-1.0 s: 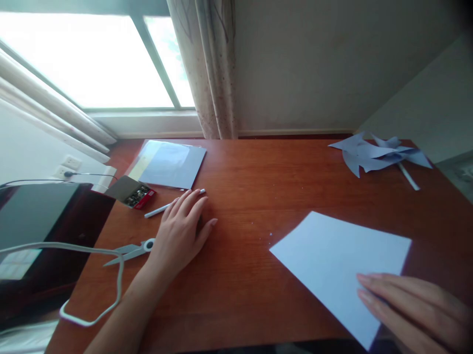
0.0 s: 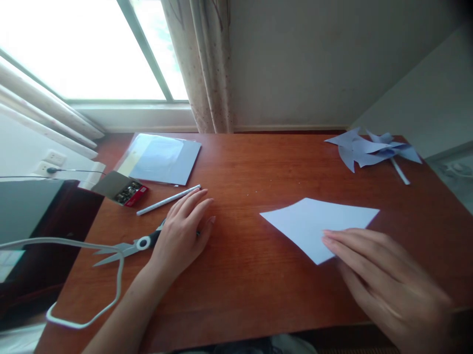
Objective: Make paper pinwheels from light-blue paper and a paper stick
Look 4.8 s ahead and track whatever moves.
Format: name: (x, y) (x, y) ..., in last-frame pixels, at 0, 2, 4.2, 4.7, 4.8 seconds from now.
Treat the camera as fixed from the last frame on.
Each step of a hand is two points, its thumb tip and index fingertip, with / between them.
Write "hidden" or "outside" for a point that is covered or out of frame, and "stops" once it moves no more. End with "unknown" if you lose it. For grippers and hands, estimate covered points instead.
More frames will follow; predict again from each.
light-blue square paper sheet: (318, 226) (354, 257) (259, 241) stops
light-blue paper with diagonal cuts: (355, 148) (355, 148) hidden (466, 211) (456, 211)
left hand: (210, 218)/(215, 202) (214, 223)/(219, 212) (246, 251)/(257, 242) stops
right hand: (343, 254)/(325, 243) (387, 281)/(364, 275) unknown

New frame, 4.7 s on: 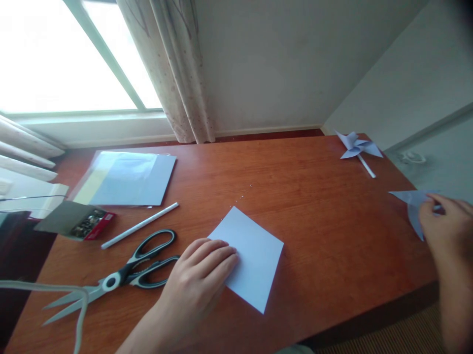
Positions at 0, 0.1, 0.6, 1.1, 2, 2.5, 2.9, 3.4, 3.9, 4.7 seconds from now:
light-blue paper with diagonal cuts: (420, 208) (387, 210) stops
finished paper pinwheel on a stick: (356, 148) (356, 148) (327, 151) (303, 154) (299, 156) stops
right hand: (431, 201)/(426, 192) (394, 182)/(392, 177) (340, 173)/(338, 172) (316, 176)/(316, 173) (266, 305)/(259, 283) (292, 242)/(286, 236) (287, 249)/(290, 234) (286, 253)/(285, 239) (289, 257)/(291, 255) (315, 235)/(310, 271)

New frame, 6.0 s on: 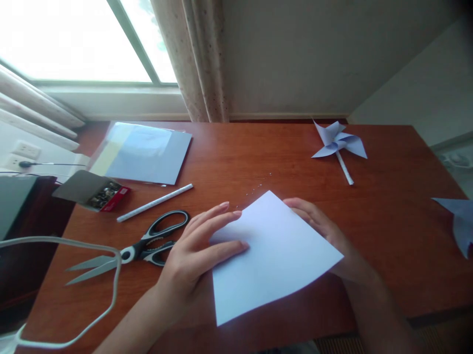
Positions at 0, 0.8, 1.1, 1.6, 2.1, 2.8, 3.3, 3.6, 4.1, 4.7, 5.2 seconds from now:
light-blue square paper sheet: (270, 256) (258, 221) (253, 235) (258, 250) (257, 249) (260, 253) (260, 254) (259, 252) (259, 252) (260, 252) (258, 275)
left hand: (227, 256)/(246, 247) (234, 254)/(208, 188) (231, 236)/(223, 222) (241, 251)/(241, 247) (240, 249)/(237, 254) (241, 250)/(239, 251) (240, 252)/(238, 253) (241, 250)/(239, 252) (238, 252)/(238, 253) (236, 250)/(237, 243) (245, 255)/(245, 262)
right hand: (292, 257)/(287, 205) (290, 227)/(294, 223) (283, 227)/(294, 203) (283, 226)/(281, 220) (274, 213)/(273, 216) (279, 216)/(278, 220) (278, 217)/(278, 219) (278, 218)/(279, 219) (278, 218)/(281, 220) (280, 217)/(283, 218) (292, 219)/(289, 203)

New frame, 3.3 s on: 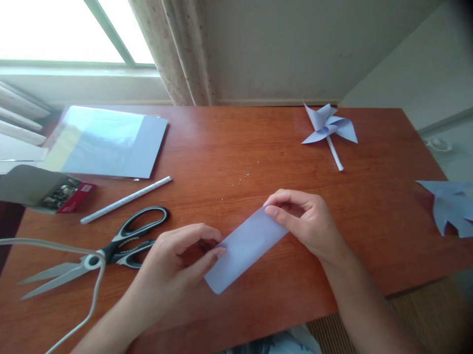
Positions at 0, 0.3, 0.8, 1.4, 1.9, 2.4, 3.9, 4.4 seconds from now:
light-blue square paper sheet: (246, 249) (245, 247) (246, 247) (246, 247) (242, 276) (243, 247) (232, 278) (236, 282)
left hand: (223, 249)/(221, 250) (225, 247)/(223, 249) (222, 249)/(221, 250) (219, 248)/(221, 240) (228, 253)/(230, 258) (215, 239)/(220, 219) (230, 255)/(223, 262) (233, 255)/(224, 272)
right hand: (264, 209)/(265, 211) (264, 211)/(265, 211) (264, 211)/(267, 212) (266, 210)/(269, 210) (278, 212)/(274, 195) (305, 279)/(281, 287) (236, 251)/(235, 253) (239, 250)/(240, 255)

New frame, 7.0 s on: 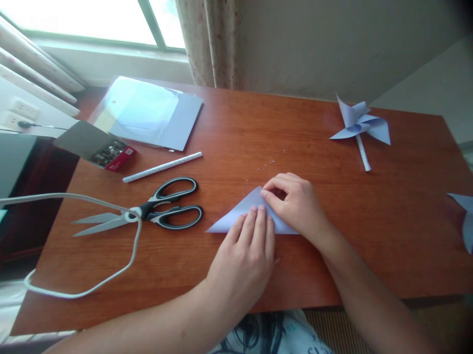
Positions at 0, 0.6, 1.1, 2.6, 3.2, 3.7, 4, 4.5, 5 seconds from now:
left hand: (273, 251)/(271, 218) (279, 261)/(270, 218) (291, 288)/(270, 222) (291, 293)/(270, 223) (262, 309)/(260, 232) (220, 304)/(209, 241) (209, 289)/(202, 242) (247, 275)/(255, 252) (255, 283)/(259, 252)
right hand: (266, 190)/(266, 199) (265, 189)/(261, 195) (263, 191)/(258, 193) (287, 261)/(279, 234) (293, 258)/(279, 232) (295, 255)/(279, 232) (291, 250)/(279, 232) (285, 212)/(283, 199) (283, 213)/(281, 202)

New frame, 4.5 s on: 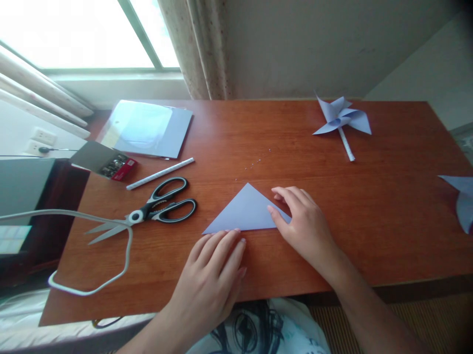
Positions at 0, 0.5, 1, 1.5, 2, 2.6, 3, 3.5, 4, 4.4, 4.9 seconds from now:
light-blue square paper sheet: (248, 211) (248, 212) (250, 213) (254, 211) (236, 234) (253, 228) (255, 228) (254, 228) stops
left hand: (239, 266)/(246, 244) (248, 273)/(250, 245) (245, 273)/(251, 245) (239, 267)/(247, 248) (228, 235)/(212, 233) (226, 235)/(229, 229) (226, 232)/(233, 219) (220, 229)/(223, 206) (220, 229)/(221, 206) (232, 246)/(248, 228) (238, 249)/(251, 231)
right hand: (272, 206)/(270, 194) (271, 207)/(269, 198) (273, 208)/(269, 202) (278, 222)/(275, 224) (244, 273)/(236, 266) (274, 238)/(273, 242) (277, 227)/(273, 225) (275, 230)/(267, 229) (263, 244)/(248, 231) (259, 245)/(247, 232) (274, 263)/(260, 238)

